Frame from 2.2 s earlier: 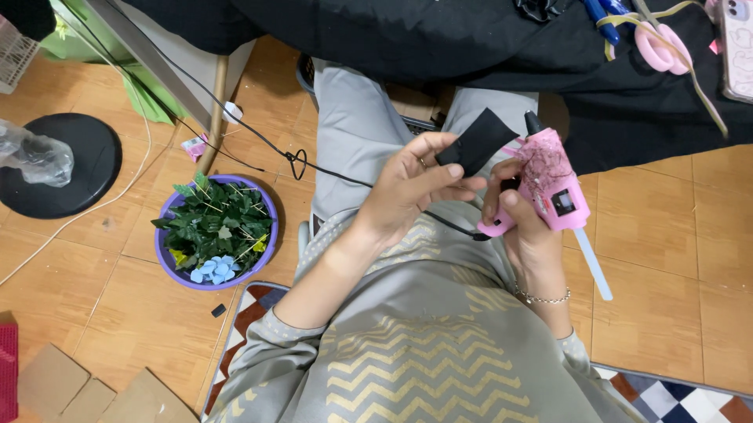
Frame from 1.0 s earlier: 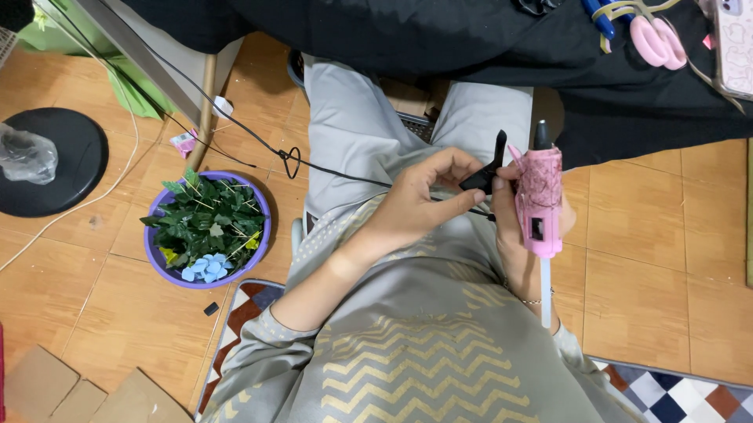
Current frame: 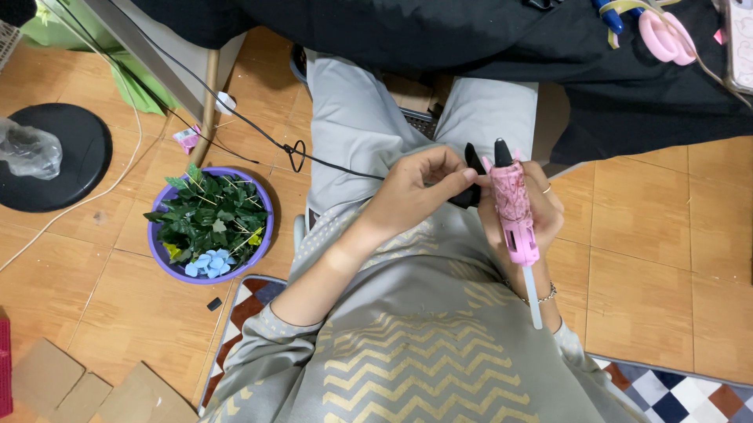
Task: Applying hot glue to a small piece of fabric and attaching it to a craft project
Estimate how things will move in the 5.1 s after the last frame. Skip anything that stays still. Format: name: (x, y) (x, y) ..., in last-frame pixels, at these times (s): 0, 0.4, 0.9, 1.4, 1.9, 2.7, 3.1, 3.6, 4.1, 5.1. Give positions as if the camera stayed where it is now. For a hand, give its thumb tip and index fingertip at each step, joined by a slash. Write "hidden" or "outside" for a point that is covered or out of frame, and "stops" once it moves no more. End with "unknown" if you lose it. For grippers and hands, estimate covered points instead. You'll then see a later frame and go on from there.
pink hot glue gun: (513, 208) (529, 202) (532, 178) (541, 186) (542, 185) (552, 195) (538, 186) (545, 185) (547, 183) (575, 171)
black fabric piece: (471, 182) (465, 188) (474, 195) (475, 206) (482, 198) (488, 189) (480, 193) (482, 190) (486, 187) (488, 175)
left hand: (472, 171)/(470, 181) (461, 174)/(461, 179) (471, 184)/(471, 190) (470, 185)/(471, 192) (485, 199)/(478, 189) (478, 190)/(476, 186) (476, 196)/(470, 191) (481, 197)/(478, 188) (479, 189)/(480, 185) (476, 183)/(474, 179)
right hand: (487, 186)/(481, 186) (488, 190)/(488, 183) (480, 187)/(488, 166) (482, 196)/(487, 186) (484, 191)/(486, 187) (493, 189)/(500, 183) (487, 196)/(491, 182) (493, 186)/(501, 182) (493, 191)/(498, 183) (524, 177)/(523, 159)

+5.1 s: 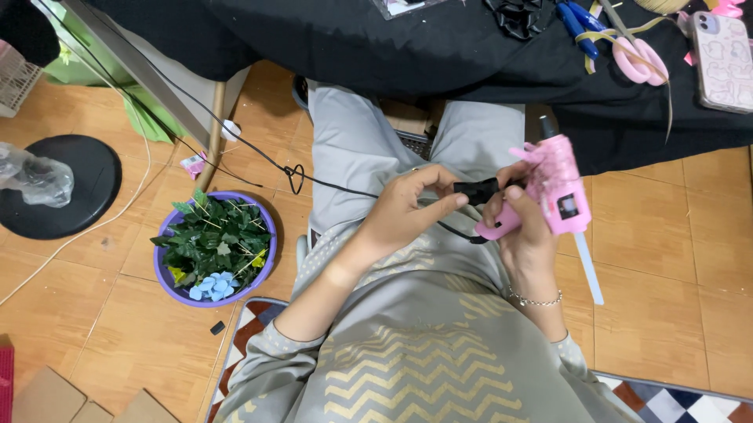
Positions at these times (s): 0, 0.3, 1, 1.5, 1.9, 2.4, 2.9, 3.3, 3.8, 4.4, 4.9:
pink hot glue gun: (557, 184) (600, 170) (597, 162) (591, 164) (612, 166) (602, 163) (609, 163) (604, 162) (600, 162) (591, 163) (579, 160)
black fabric piece: (476, 190) (475, 190) (518, 86) (521, 1) hidden hidden hidden hidden hidden hidden hidden
clear plastic box: (412, 5) (412, 5) (412, 5) (412, 5) (412, 5) outside outside outside outside outside outside
left hand: (465, 198)/(462, 194) (465, 198)/(460, 194) (505, 101)/(498, 105) outside/(512, 14) outside outside outside outside outside outside outside
right hand: (510, 192)/(509, 175) (563, 181)/(564, 166) (579, 178)/(573, 172) (567, 185)/(560, 165) (579, 183)/(581, 169) (567, 183)/(569, 167) (573, 185)/(576, 168) (570, 182)/(570, 169) (567, 182)/(569, 167) (559, 180)/(561, 167) (549, 175)/(547, 165)

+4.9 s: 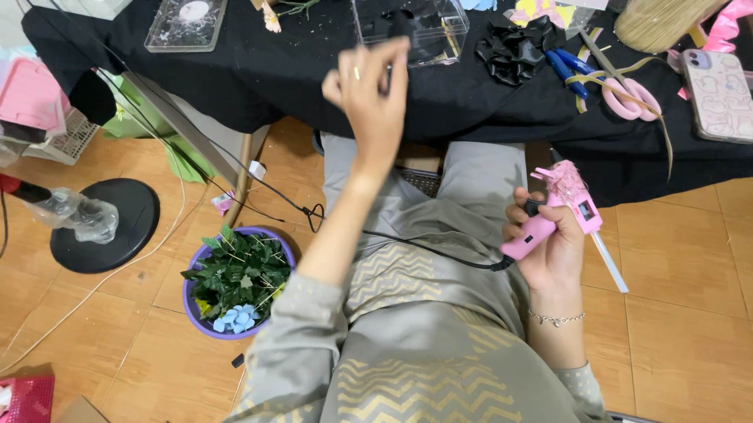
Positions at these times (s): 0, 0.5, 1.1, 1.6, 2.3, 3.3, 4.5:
pink hot glue gun: (569, 197) (553, 196) (564, 203) (549, 207) (544, 199) (508, 224) (520, 221)
black fabric piece: (386, 80) (443, 170) (504, 182) (485, 213) (439, 200) (445, 210) (447, 214)
left hand: (402, 55)/(408, 45) (440, 169)/(449, 163) (479, 207)/(490, 204) (480, 223)/(483, 199) (431, 197)/(437, 193) (441, 205)/(449, 193) (444, 209)/(453, 199)
right hand: (541, 212)/(540, 203) (526, 214)/(521, 202) (518, 203)/(530, 197) (487, 214)/(498, 215) (495, 218)/(503, 198) (473, 242)/(470, 241) (488, 244)/(487, 237)

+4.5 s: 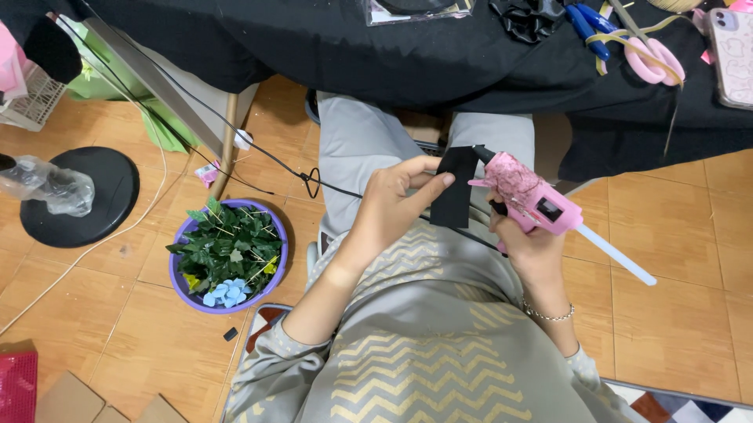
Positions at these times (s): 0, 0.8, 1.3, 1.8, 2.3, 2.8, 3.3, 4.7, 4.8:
pink hot glue gun: (528, 195) (527, 197) (527, 196) (526, 198) (520, 199) (514, 195) (513, 195) stops
black fabric piece: (454, 187) (451, 184) (451, 183) (447, 181) (448, 180) (437, 172) (435, 173) (429, 166) (428, 166)
left hand: (452, 181)/(461, 170) (444, 177)/(454, 168) (444, 176)/(453, 167) (440, 174)/(450, 164) (445, 172)/(458, 164) (433, 163)/(444, 156) (431, 164)/(442, 158) (422, 156)/(433, 151) (422, 153)/(433, 149)

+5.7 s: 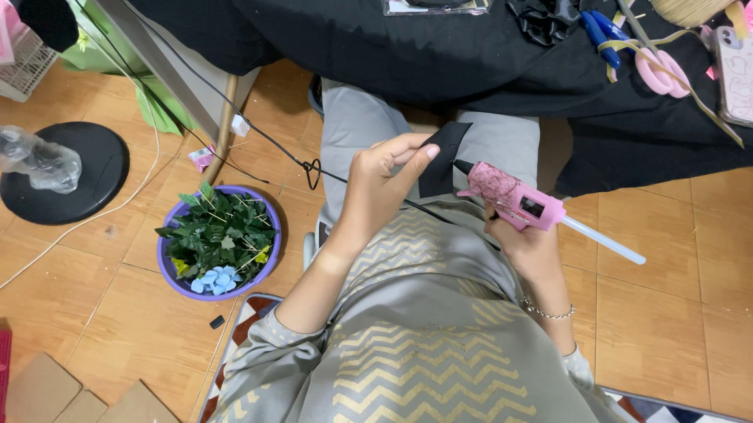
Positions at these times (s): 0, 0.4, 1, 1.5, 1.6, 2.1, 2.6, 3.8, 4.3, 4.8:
pink hot glue gun: (513, 196) (551, 163) (577, 143) (579, 162) (577, 164) (564, 183) (563, 189) (553, 191) (551, 194) (548, 196)
black fabric piece: (441, 161) (443, 162) (446, 163) (457, 172) (464, 177) (481, 211) (483, 219) (477, 218) (476, 221) (472, 224)
left hand: (437, 148)/(447, 142) (436, 153)/(447, 147) (440, 154)/(451, 150) (450, 168)/(454, 148) (453, 173)/(447, 157) (477, 193)/(482, 187) (486, 202)/(494, 194) (477, 200)/(488, 194) (481, 205)/(490, 193) (488, 207)/(485, 208)
right hand: (489, 224)/(490, 224) (522, 183)/(531, 172) (535, 190)/(548, 156) (547, 208)/(540, 159) (538, 209)/(534, 161) (523, 199)/(509, 187) (518, 197)/(520, 192) (509, 206)/(509, 199) (499, 203)/(507, 203) (493, 212)/(503, 208)

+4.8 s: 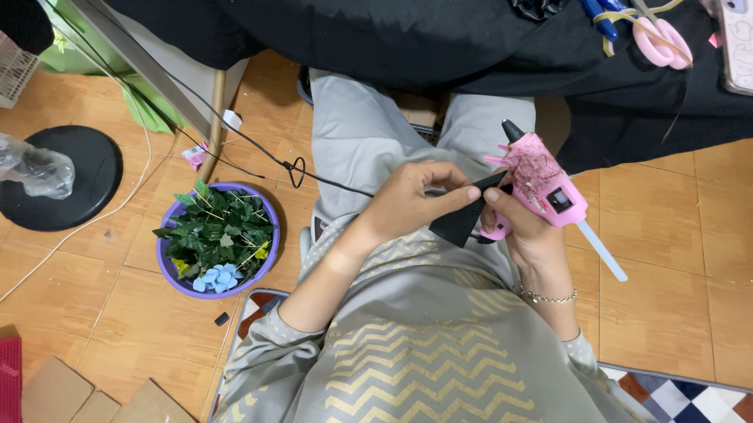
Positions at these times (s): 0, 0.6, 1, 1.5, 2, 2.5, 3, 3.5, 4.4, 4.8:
pink hot glue gun: (542, 180) (543, 177) (550, 188) (537, 185) (533, 180) (523, 184) (528, 179) (525, 186) (550, 174) (558, 171)
black fabric piece: (464, 213) (461, 211) (462, 214) (459, 216) (464, 207) (461, 213) (461, 211) (462, 212) (484, 173) (491, 167)
left hand: (479, 194)/(476, 196) (470, 195)/(472, 197) (471, 192)/(474, 194) (473, 191)/(478, 192) (478, 187)/(482, 185) (473, 188)/(471, 192) (470, 184)/(470, 190) (472, 186)/(471, 193) (457, 171)/(458, 167) (473, 188)/(471, 175)
right hand: (486, 198)/(496, 194) (479, 193)/(489, 189) (487, 197)/(491, 191) (478, 201)/(484, 188) (479, 190)/(484, 186) (471, 191)/(475, 199) (488, 193)/(486, 184) (472, 193)/(480, 185) (492, 182)/(496, 174) (510, 179)/(508, 174)

